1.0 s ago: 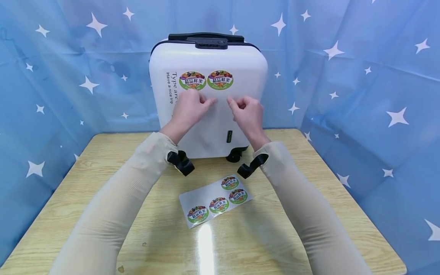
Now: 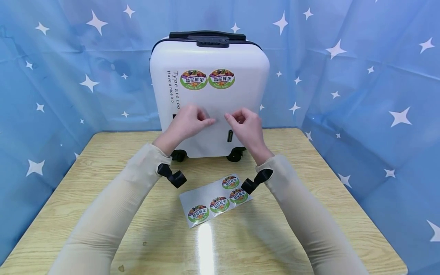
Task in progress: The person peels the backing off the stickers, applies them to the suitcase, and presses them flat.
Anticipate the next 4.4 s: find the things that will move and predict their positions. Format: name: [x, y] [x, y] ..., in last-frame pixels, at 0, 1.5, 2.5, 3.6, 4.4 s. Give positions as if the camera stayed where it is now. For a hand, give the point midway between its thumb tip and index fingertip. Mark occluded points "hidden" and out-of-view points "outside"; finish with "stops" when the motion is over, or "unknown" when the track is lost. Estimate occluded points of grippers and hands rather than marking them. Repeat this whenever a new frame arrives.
left hand: [215, 124] [215, 153] [220, 168] [221, 184] [220, 187]
right hand: [233, 117] [236, 141] [240, 159] [242, 172] [242, 176]

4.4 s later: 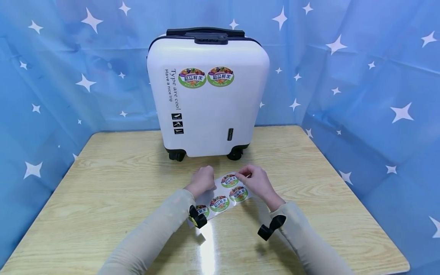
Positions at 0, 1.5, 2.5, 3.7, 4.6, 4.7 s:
left hand: [220, 186] [224, 182] [227, 177] [225, 179] [219, 183] [219, 183]
right hand: [242, 175] [236, 181] [235, 178] [238, 177] [242, 176] [242, 176]

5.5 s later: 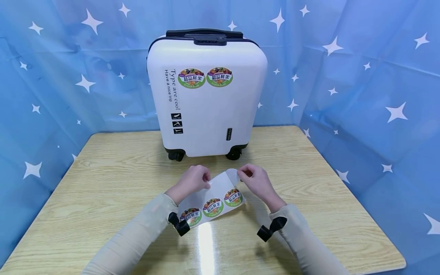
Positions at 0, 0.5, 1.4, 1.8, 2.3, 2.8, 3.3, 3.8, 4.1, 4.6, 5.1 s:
oval fruit-print sticker: [233, 176] [234, 176] [237, 171] [234, 171] [230, 167] [225, 164] [220, 166] [216, 165] [217, 163] [214, 163] [212, 165]
left hand: [215, 185] [214, 187] [214, 189] [215, 183] [218, 172] [221, 165] [219, 158] [219, 161] [218, 161] [215, 159] [213, 161]
right hand: [243, 173] [245, 171] [248, 167] [247, 166] [244, 163] [240, 160] [232, 165] [223, 171] [221, 172] [223, 170] [229, 165]

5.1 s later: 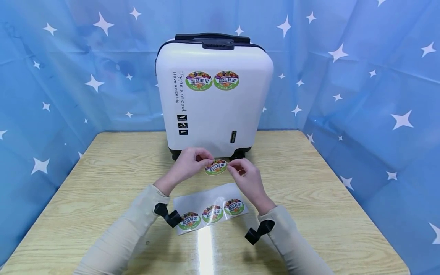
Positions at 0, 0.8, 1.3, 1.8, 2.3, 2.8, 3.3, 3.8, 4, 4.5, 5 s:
oval fruit-print sticker: [216, 167] [214, 163] [213, 158] [213, 152] [210, 145] [208, 139] [206, 134] [205, 128] [204, 126] [203, 121] [202, 114]
left hand: [217, 162] [217, 159] [214, 152] [210, 149] [205, 144] [202, 138] [202, 133] [200, 127] [199, 125] [198, 120] [197, 112]
right hand: [234, 167] [231, 164] [228, 159] [229, 154] [227, 147] [224, 141] [223, 135] [221, 129] [221, 127] [219, 122] [218, 114]

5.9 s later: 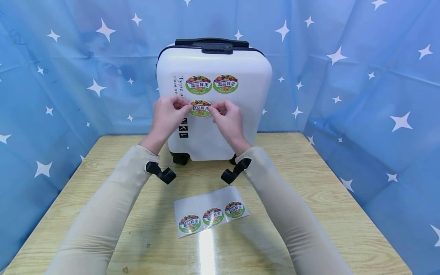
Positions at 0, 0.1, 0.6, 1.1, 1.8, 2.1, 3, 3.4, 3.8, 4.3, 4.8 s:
right hand: [216, 108] [216, 107] [215, 105] [215, 104] [214, 104] [216, 106] [214, 107] [210, 109] [209, 113] [209, 117] [210, 118]

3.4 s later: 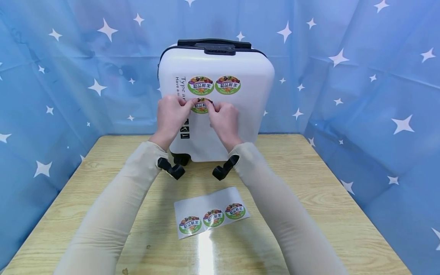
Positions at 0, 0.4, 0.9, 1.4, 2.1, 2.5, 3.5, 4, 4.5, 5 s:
left hand: [199, 107] [200, 111] [199, 113] [199, 115] [200, 117] [201, 117] [204, 133] [204, 142] [202, 151] [201, 158]
right hand: [212, 110] [211, 114] [211, 118] [212, 119] [215, 122] [215, 123] [218, 134] [219, 141] [217, 152] [216, 160]

